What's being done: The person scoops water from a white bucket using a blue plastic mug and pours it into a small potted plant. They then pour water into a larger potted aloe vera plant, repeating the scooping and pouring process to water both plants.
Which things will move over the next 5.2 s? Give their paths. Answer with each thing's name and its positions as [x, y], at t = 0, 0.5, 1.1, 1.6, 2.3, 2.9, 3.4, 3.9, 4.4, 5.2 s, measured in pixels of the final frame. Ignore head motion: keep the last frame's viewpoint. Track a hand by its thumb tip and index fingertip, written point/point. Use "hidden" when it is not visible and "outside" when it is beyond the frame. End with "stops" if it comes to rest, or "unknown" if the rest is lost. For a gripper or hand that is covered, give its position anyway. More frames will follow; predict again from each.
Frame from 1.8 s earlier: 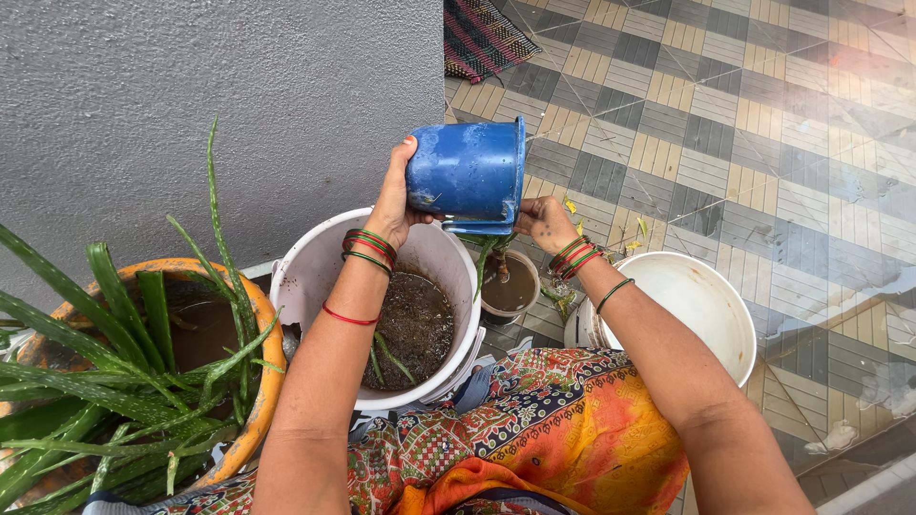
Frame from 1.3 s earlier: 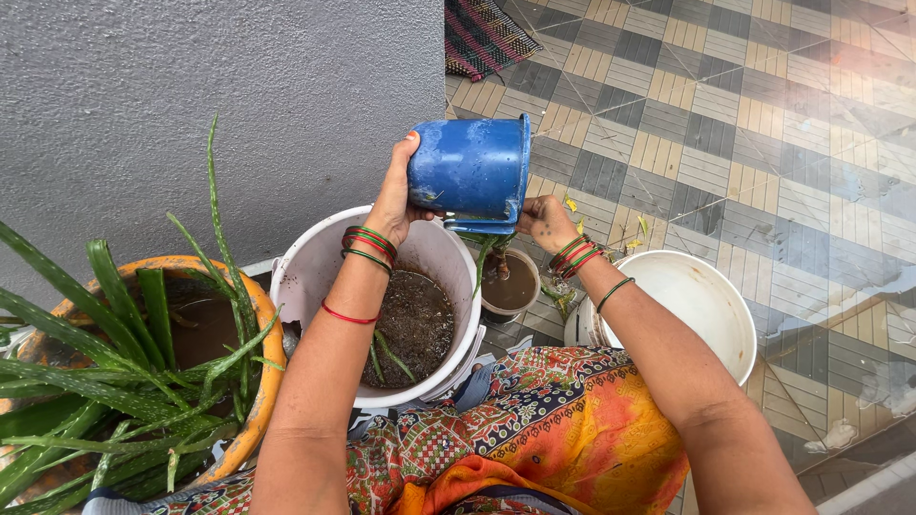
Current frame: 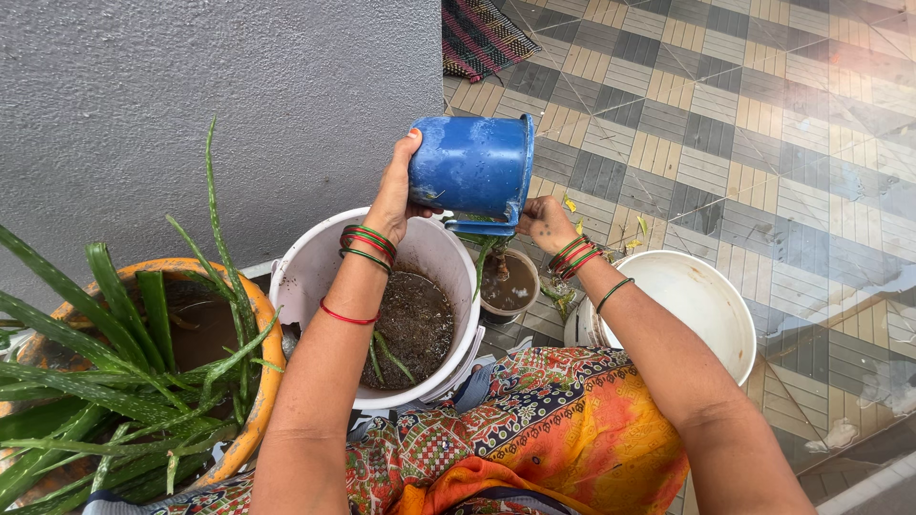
blue plastic mug: [471, 167] [483, 172] [441, 173] [346, 203] [355, 194] [468, 189] [674, 281] [637, 322] [661, 303] [609, 188]
left hand: [411, 132]/[433, 153] [429, 137]/[432, 150] [383, 148]/[387, 157] [275, 207]/[309, 200] [279, 209]/[316, 200] [404, 258]/[375, 191] [324, 222]/[307, 203] [315, 220]/[295, 200] [295, 214]/[287, 195] [390, 217]/[378, 197]
right hand: [514, 220]/[502, 218] [518, 227]/[511, 223] [503, 222]/[494, 209] [531, 209]/[515, 194] [509, 205]/[497, 195] [512, 216]/[518, 185] [676, 269]/[686, 255] [626, 318]/[629, 304] [676, 309]/[682, 292] [660, 193]/[632, 186]

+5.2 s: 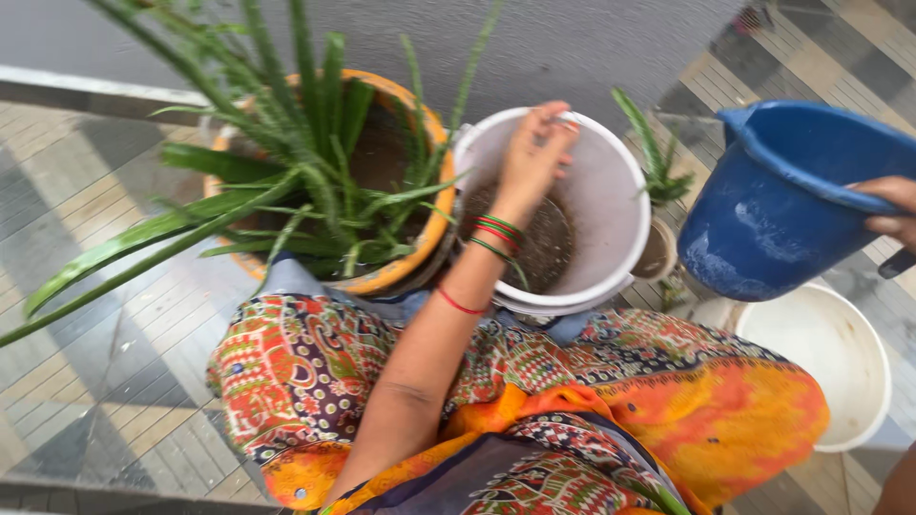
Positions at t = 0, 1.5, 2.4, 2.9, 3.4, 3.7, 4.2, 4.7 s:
blue plastic mug: [794, 197] [553, 120] [563, 155] [558, 134] [546, 143] [543, 157] [521, 130] [517, 133]
left hand: [572, 129]/[564, 106] [461, 111]/[496, 103] [505, 127]/[514, 108] [476, 113]/[508, 111] [479, 115]/[502, 114] [486, 125]/[504, 103] [443, 110]/[475, 105] [443, 111]/[469, 108]
right hand: [858, 223]/[824, 205] [648, 123]/[623, 123] [614, 154]/[593, 153] [606, 173]/[594, 176] [593, 182]/[589, 193] [595, 172]/[575, 176] [579, 173]/[569, 181] [571, 174]/[566, 183]

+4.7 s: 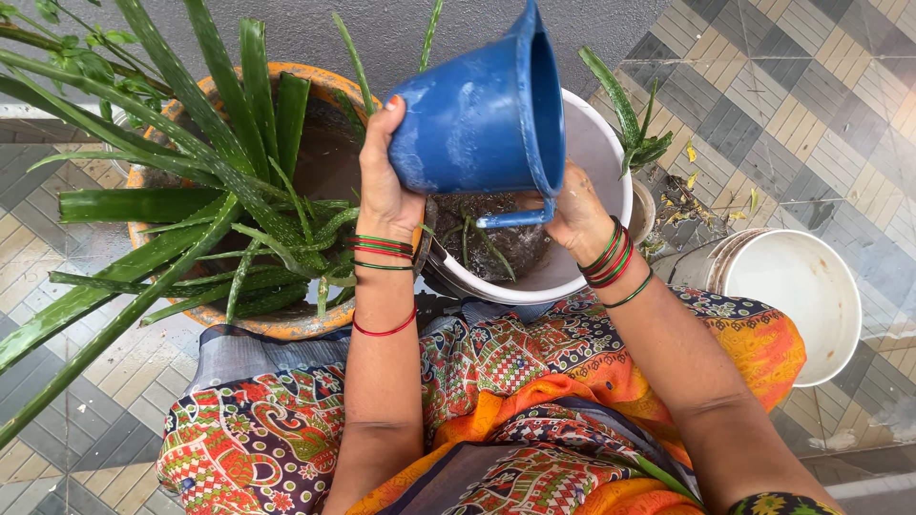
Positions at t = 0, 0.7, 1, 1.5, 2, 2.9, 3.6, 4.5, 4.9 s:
blue plastic mug: [477, 117] [479, 124] [473, 118] [489, 140] [463, 103] [461, 101] [527, 116] [469, 91] [487, 136]
left hand: [390, 101]/[420, 93] [398, 102]/[427, 91] [376, 102]/[414, 90] [419, 112]/[430, 83] [361, 96]/[400, 81] [366, 95]/[398, 80] [449, 103]/[473, 100] [349, 93]/[390, 71] [408, 108]/[428, 68]
right hand: [539, 153]/[535, 163] [547, 150]/[537, 160] [551, 147]/[540, 162] [552, 148]/[536, 147] [537, 156]/[540, 173] [596, 122]/[579, 122] [584, 108]/[562, 93] [503, 196]/[479, 170] [570, 138]/[556, 154]

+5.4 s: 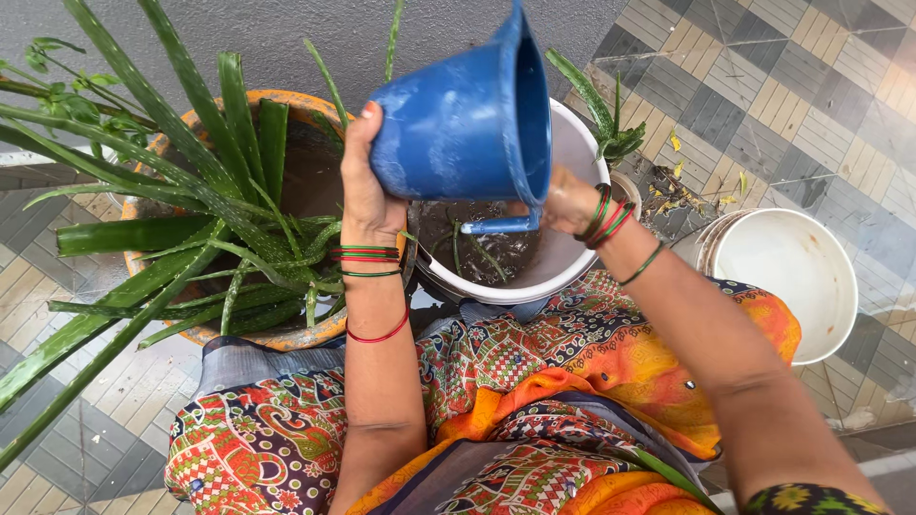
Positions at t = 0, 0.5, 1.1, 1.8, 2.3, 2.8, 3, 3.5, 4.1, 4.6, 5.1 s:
blue plastic mug: [461, 123] [437, 87] [559, 124] [679, 136] [634, 56] [188, 41] outside outside [62, 215] [94, 198] [107, 199]
left hand: [365, 109]/[402, 97] [316, 106]/[365, 76] [466, 117]/[498, 105] [607, 107]/[593, 111] [515, 46]/[566, 49] outside outside outside outside outside outside
right hand: [515, 177]/[501, 179] [596, 195]/[589, 189] [688, 122]/[677, 114] [709, 114]/[684, 101] [675, 123]/[669, 115] [598, 83]/[611, 49] [490, 67]/[493, 24] [244, 76]/[210, 83] [275, 107]/[218, 139] [289, 120]/[253, 124] [285, 124]/[254, 135]

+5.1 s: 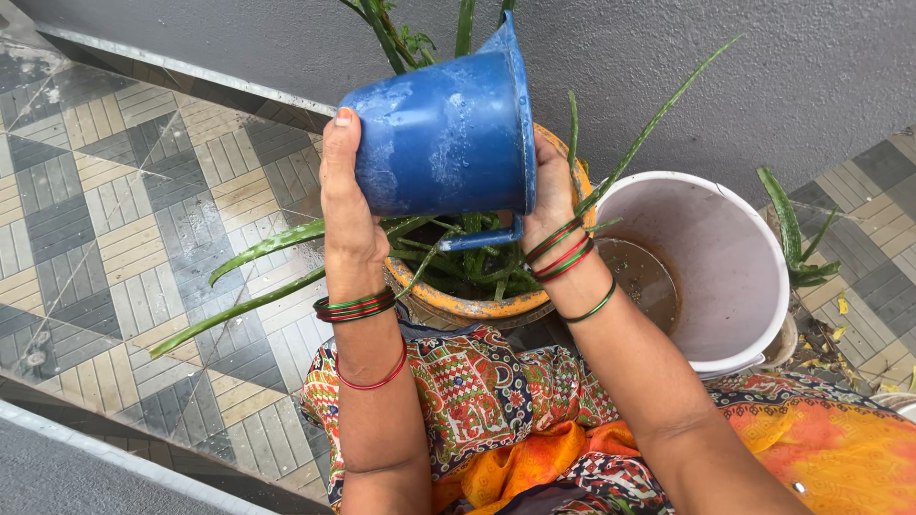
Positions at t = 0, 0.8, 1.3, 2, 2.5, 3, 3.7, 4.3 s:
blue plastic mug: [442, 137] [437, 147] [440, 150] [437, 149] [439, 151] [444, 152] [451, 156] [455, 158]
left hand: [337, 121]/[368, 107] [340, 127]/[369, 121] [347, 132]/[372, 122] [338, 133]/[370, 130] [342, 136]/[374, 128] [348, 134]/[377, 126] [358, 136]/[378, 121] [364, 140]/[376, 121]
right hand: [532, 135]/[510, 135] [529, 144]/[505, 158] [523, 152]/[508, 147] [524, 155]/[504, 144] [524, 153]/[505, 147] [523, 158]/[507, 147] [527, 164]/[512, 162] [533, 165]/[514, 155]

